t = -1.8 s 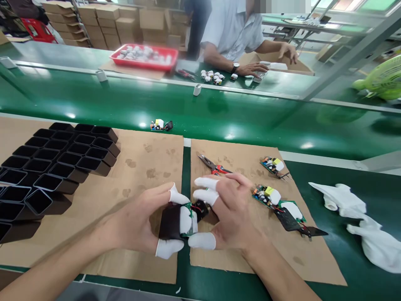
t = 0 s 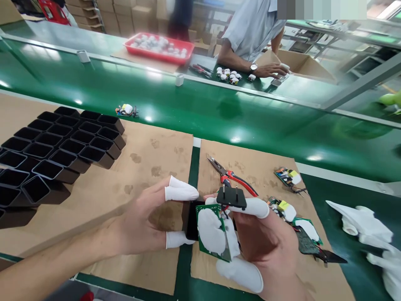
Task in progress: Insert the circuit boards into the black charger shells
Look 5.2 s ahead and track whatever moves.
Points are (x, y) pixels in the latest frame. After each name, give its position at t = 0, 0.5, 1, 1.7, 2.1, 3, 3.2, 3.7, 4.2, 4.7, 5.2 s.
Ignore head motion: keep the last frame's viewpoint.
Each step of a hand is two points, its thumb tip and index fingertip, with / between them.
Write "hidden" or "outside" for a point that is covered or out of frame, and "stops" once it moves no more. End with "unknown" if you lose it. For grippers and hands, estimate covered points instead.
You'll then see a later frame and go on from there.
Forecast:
black charger shell: (192, 221) (189, 221) (186, 221) (186, 219) (185, 218) (185, 217) (185, 218) (185, 218) (183, 218) (183, 219) (186, 221)
circuit board with plug cap: (215, 231) (207, 229) (204, 228) (202, 226) (202, 225) (201, 224) (204, 225) (205, 226) (201, 225) (200, 224) (197, 223)
left hand: (196, 242)/(203, 199) (196, 246)/(203, 200) (195, 246)/(202, 198) (193, 241)/(201, 199) (194, 240)/(201, 197) (190, 232)/(199, 197) (193, 237)/(199, 197) (195, 240)/(201, 198) (193, 237)/(201, 198) (193, 236)/(202, 199) (189, 232)/(200, 202)
right hand: (209, 276)/(222, 203) (196, 262)/(212, 206) (196, 255)/(209, 206) (192, 248)/(204, 209) (192, 250)/(204, 201) (191, 245)/(205, 201) (193, 247)/(209, 207) (195, 250)/(212, 206) (191, 249)/(205, 204) (190, 246)/(201, 208) (185, 244)/(193, 203)

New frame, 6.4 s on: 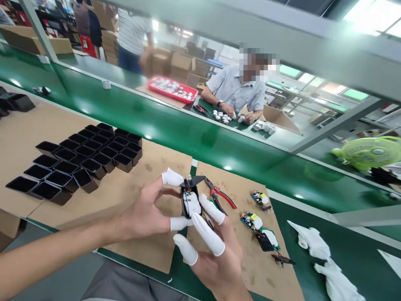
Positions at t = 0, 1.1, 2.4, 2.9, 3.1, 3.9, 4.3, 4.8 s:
black charger shell: (188, 201) outside (156, 232) (157, 233) (157, 235) (159, 238) stops
circuit board with plug cap: (192, 201) (149, 269) (152, 211) (150, 212) (150, 212) (149, 216) (149, 219) (149, 221)
black tweezers: (211, 215) (211, 215) (222, 266) (190, 266) (185, 267) (181, 266) (178, 263) (180, 269)
left hand: (191, 219)/(187, 190) outside/(158, 295) (161, 245)/(153, 222) (162, 245)/(153, 222) (162, 247)/(154, 224) (162, 247)/(153, 226) (164, 242)/(151, 230) (162, 240)/(150, 233)
right hand: (182, 230)/(190, 214) outside/(163, 267) (229, 283)/(223, 278) (186, 264)/(178, 250) (181, 261)/(173, 253) (184, 255)/(177, 272) (179, 260)/(170, 267) (174, 256)/(171, 274)

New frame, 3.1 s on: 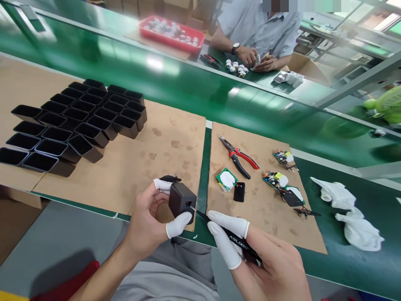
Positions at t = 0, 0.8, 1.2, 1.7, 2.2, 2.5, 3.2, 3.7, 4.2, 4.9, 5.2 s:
black charger shell: (182, 201) (184, 204) (185, 204) (184, 205) (185, 207) (183, 202) (185, 207) (164, 191) (168, 190) (170, 192) (171, 191)
circuit board with plug cap: (170, 180) (169, 183) (171, 187) (171, 188) (174, 191) (170, 180) (178, 182) (164, 190) (169, 189) (170, 191) (174, 191)
black tweezers: (231, 237) (223, 235) (211, 228) (212, 233) (213, 235) (244, 236) (263, 206) stops
left hand: (191, 214)/(177, 192) (188, 213)/(176, 193) (191, 208)/(175, 197) (187, 206)/(174, 200) (187, 209)/(178, 202) (186, 210)/(175, 193) (188, 210)/(175, 193) (169, 202)/(159, 185) (164, 200)/(168, 184) (159, 204)/(162, 199) (173, 204)/(174, 182)
right hand: (218, 228)/(208, 220) (222, 222)/(214, 238) (210, 224)/(201, 230) (202, 220)/(202, 237) (203, 222)/(202, 240) (236, 230)/(225, 211) (259, 201)/(257, 193) (188, 220)/(189, 203) (172, 209)/(171, 195) (171, 203)/(167, 184) (181, 189)/(182, 165)

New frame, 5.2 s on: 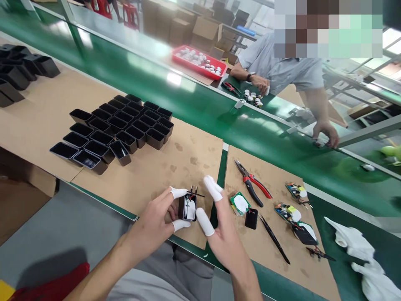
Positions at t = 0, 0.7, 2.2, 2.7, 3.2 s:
black charger shell: (187, 207) (179, 209) (191, 219) (192, 217) (207, 228)
circuit board with plug cap: (190, 207) (192, 204) (201, 202) stops
left hand: (188, 220)/(191, 198) (182, 220)/(186, 207) (176, 203)/(174, 197) (183, 206)/(185, 200) (193, 183)/(183, 195)
right hand: (198, 208)/(201, 185) (194, 222)/(187, 212) (206, 220)/(197, 212) (203, 222)/(193, 214) (203, 222)/(194, 212)

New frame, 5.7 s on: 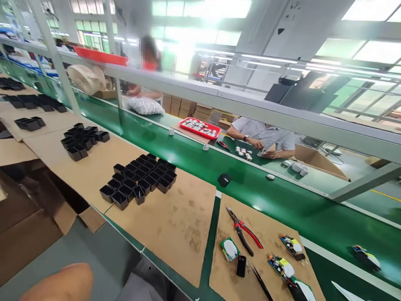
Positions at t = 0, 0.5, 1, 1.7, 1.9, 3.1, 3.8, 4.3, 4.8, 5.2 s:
black charger shell: hidden hidden hidden (185, 244) (184, 243) (205, 255) (191, 254) (206, 268) (202, 266) (200, 262)
circuit board with plug cap: (230, 248) (230, 248) (230, 248) (231, 256) (223, 258) (226, 253) (226, 283) (230, 269) (218, 266) (213, 266)

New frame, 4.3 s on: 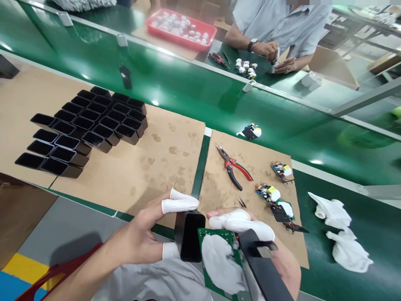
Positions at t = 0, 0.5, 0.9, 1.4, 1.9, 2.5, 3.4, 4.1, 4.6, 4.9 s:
black charger shell: (190, 236) (184, 240) (181, 236) (180, 235) (180, 232) (182, 231) (180, 232) (184, 199) (193, 204) (195, 203)
circuit board with plug cap: (223, 263) (204, 251) (198, 246) (194, 243) (194, 240) (201, 241) (194, 238) (194, 195) (193, 177) hidden
left hand: (182, 241)/(192, 204) (187, 246)/(201, 211) (186, 246)/(195, 207) (187, 247)/(195, 206) (189, 246)/(196, 206) (186, 243)/(194, 205) (191, 244)/(198, 204) (202, 220)/(188, 176) (189, 229)/(183, 182) (192, 217)/(187, 181)
right hand: (218, 263)/(211, 225) (207, 246)/(207, 227) (200, 248)/(204, 222) (197, 253)/(203, 224) (195, 256)/(199, 220) (197, 254)/(206, 220) (199, 248)/(200, 218) (186, 219)/(199, 204) (209, 200)/(188, 189) (204, 205)/(187, 193)

